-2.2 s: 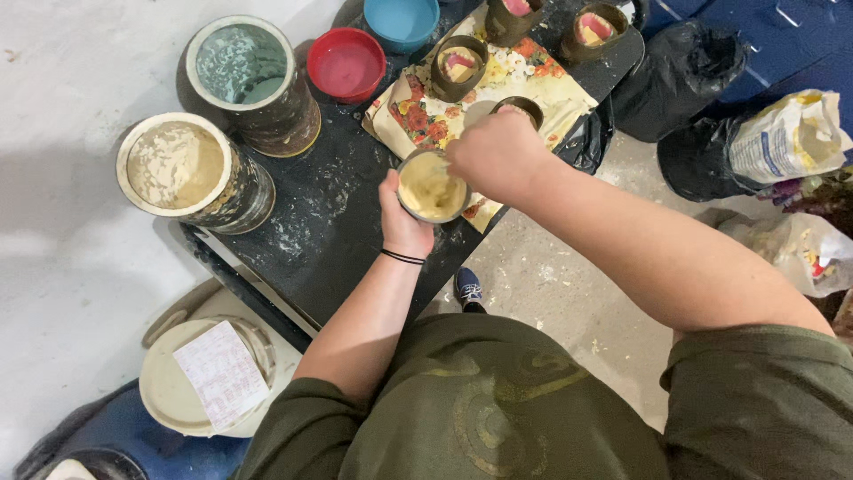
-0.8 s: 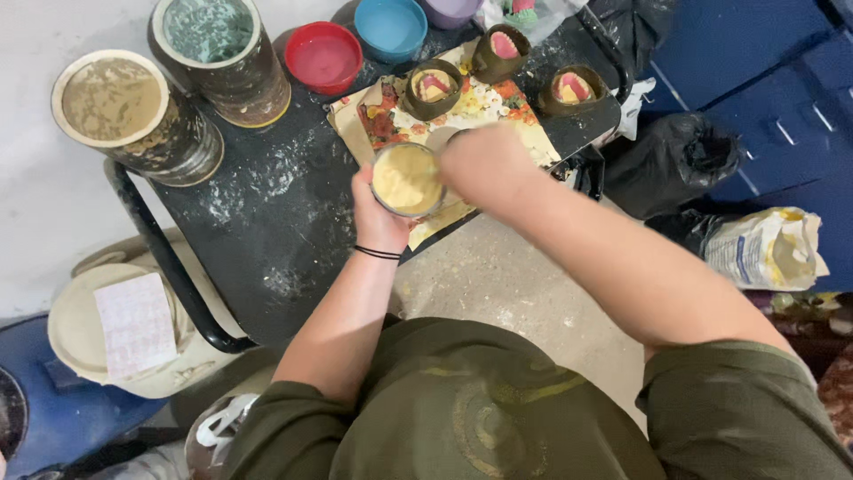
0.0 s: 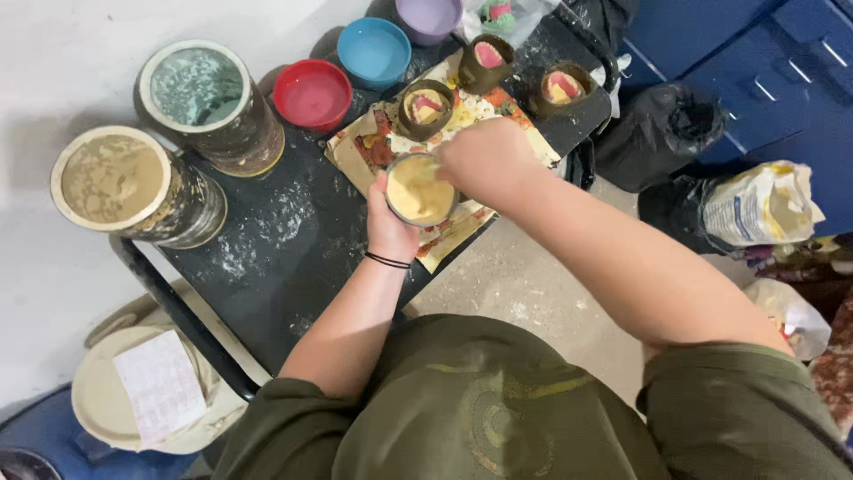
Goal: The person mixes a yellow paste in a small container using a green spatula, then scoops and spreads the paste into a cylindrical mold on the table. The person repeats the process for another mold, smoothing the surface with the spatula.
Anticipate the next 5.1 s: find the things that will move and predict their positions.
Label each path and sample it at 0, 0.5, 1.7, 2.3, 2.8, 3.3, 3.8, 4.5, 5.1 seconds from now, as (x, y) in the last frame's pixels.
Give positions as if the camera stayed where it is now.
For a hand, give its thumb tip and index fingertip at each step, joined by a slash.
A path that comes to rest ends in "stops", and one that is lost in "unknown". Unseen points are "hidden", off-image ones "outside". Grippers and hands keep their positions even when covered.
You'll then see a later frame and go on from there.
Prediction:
small metal mixing bowl: (421, 189) (421, 191) (433, 190) (432, 187) (433, 183) stops
green spatula: (435, 169) hidden (452, 166) (452, 162) (452, 159) (448, 156) (447, 160) (447, 183) (457, 180)
left hand: (385, 169)/(403, 160) (387, 174)/(406, 169) (397, 165)/(418, 160) (397, 161)/(418, 158) (400, 156)/(422, 154) (401, 151)/(424, 152) (405, 154)/(426, 157) (401, 155)/(420, 154) (408, 146)/(425, 155)
right hand: (455, 163)/(464, 170) (450, 181)/(455, 195) (463, 163)/(481, 166) (469, 173)/(487, 183) (468, 156)/(488, 162) (462, 158)/(482, 159) (461, 161)/(477, 162) (465, 181)/(485, 186) (470, 171)/(478, 178)

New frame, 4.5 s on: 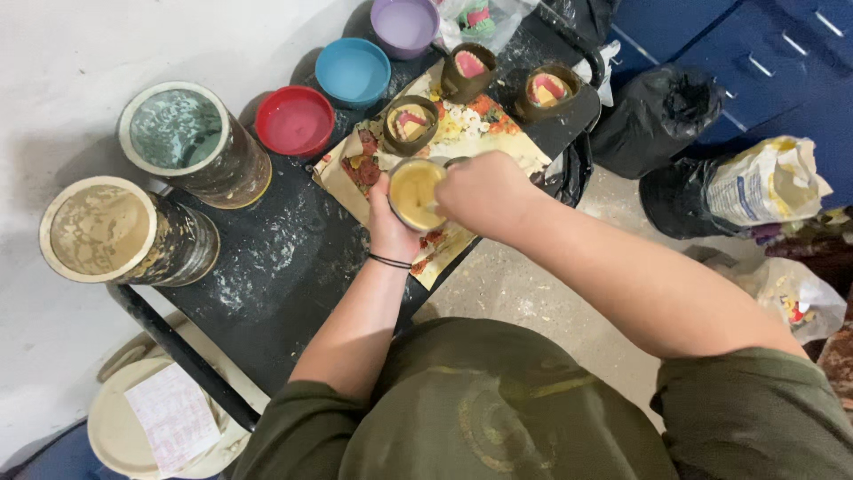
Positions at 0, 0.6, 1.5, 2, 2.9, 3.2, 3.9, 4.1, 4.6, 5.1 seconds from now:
small metal mixing bowl: (420, 195) (424, 196) (420, 195) (411, 195) (450, 212) (435, 203) (426, 192) (425, 187) (414, 187) (414, 189)
green spatula: (433, 204) (443, 201) (458, 195) (497, 191) (431, 181) (435, 171) (446, 177) (435, 188) (426, 198) (457, 186)
left hand: (386, 175)/(406, 172) (391, 167)/(411, 173) (379, 172)/(405, 169) (371, 173)/(396, 162) (408, 179)/(447, 181) (406, 189)/(419, 158) (394, 175)/(402, 153) (390, 175)/(405, 160) (383, 173)/(402, 163) (376, 167)/(397, 158)
right hand: (451, 200)/(471, 204) (456, 188)/(464, 195) (481, 194)/(471, 185) (526, 200)/(515, 186) (455, 151)/(444, 159) (473, 154)/(466, 154) (476, 170)/(478, 179) (470, 177)/(470, 195) (459, 193)/(464, 211) (469, 182)/(467, 178)

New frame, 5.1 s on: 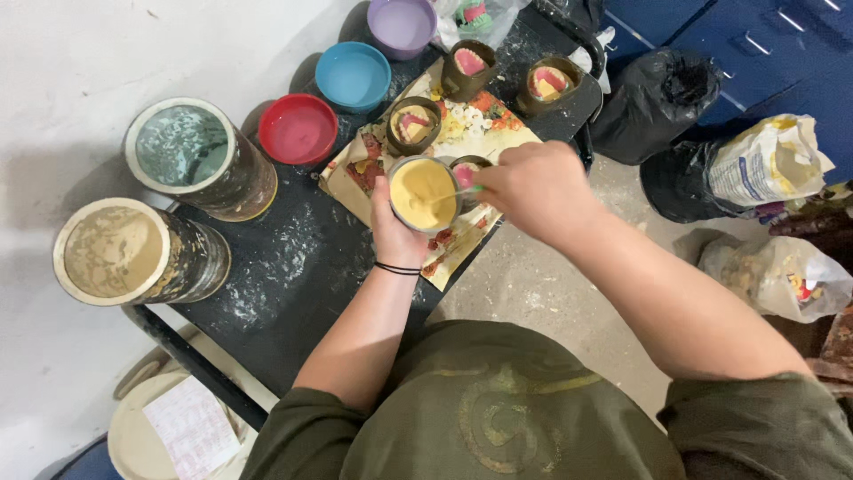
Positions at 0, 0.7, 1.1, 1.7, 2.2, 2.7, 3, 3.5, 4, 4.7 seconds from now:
small metal mixing bowl: (424, 195) (440, 189) (441, 179) (442, 177) (433, 175) (431, 174) (402, 187) (422, 180) (423, 172) (404, 180)
green spatula: (469, 191) (473, 188) (521, 146) (477, 184) (477, 187) (494, 163) (503, 165) (499, 153) (463, 192) (496, 171)
left hand: (384, 175)/(405, 165) (402, 172)/(419, 160) (402, 168)/(416, 151) (411, 169)/(401, 155) (398, 164)/(395, 148) (390, 169)/(404, 153) (363, 189)/(375, 178) (384, 171)/(394, 161) (388, 165)/(391, 155) (353, 186)/(372, 170)
right hand: (482, 187)/(480, 182) (497, 188)/(495, 187) (543, 149)/(538, 141) (486, 177)/(502, 181) (487, 186)/(495, 186) (511, 163)/(505, 169) (518, 173)/(513, 164) (515, 155)/(505, 138) (482, 196)/(479, 195) (516, 176)/(508, 164)

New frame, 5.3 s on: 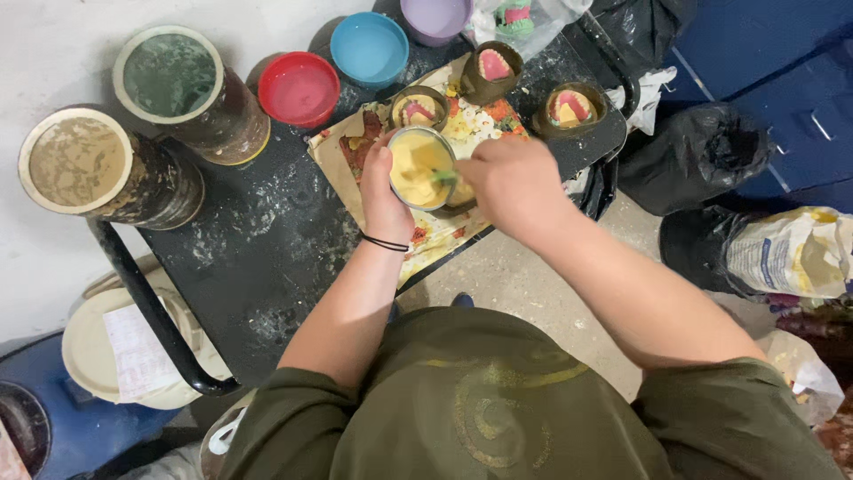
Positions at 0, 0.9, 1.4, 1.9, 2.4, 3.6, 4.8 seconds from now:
small metal mixing bowl: (420, 168) (392, 164) (389, 162) (430, 169) (433, 167) (376, 161) (393, 181)
green spatula: (446, 176) (487, 176) (488, 180) (447, 158) (460, 142) (496, 179) (431, 184)
left hand: (384, 145)/(395, 132) (348, 157)/(378, 145) (343, 149)/(366, 140) (399, 143)/(411, 130) (425, 153)/(418, 128) (332, 140)/(349, 129) (358, 158)/(376, 147)
right hand: (466, 168)/(456, 171) (502, 182)/(492, 178) (510, 192)/(503, 177) (478, 169)/(466, 158) (492, 136)/(485, 134) (512, 183)/(496, 180) (457, 187)/(453, 179)

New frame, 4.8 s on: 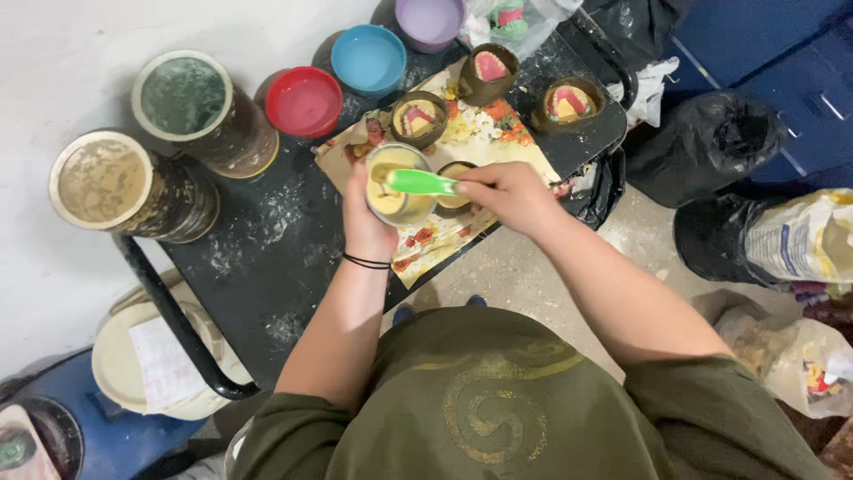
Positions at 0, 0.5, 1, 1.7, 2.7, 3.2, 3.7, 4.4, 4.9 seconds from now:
small metal mixing bowl: (399, 185) (326, 215) (317, 211) stops
green spatula: (435, 185) (365, 211) (304, 213) stops
left hand: (363, 164)/(380, 153) (280, 214)/(293, 199) (295, 238)/(289, 234) (441, 198)/(428, 197) (435, 188)/(432, 193) (431, 185)/(424, 189) (430, 186)/(421, 188) (429, 184)/(423, 185) (429, 184)/(417, 183)
right hand: (459, 187)/(455, 179) (377, 230)/(370, 230) (320, 216)/(308, 202) (482, 176)/(480, 171) stops

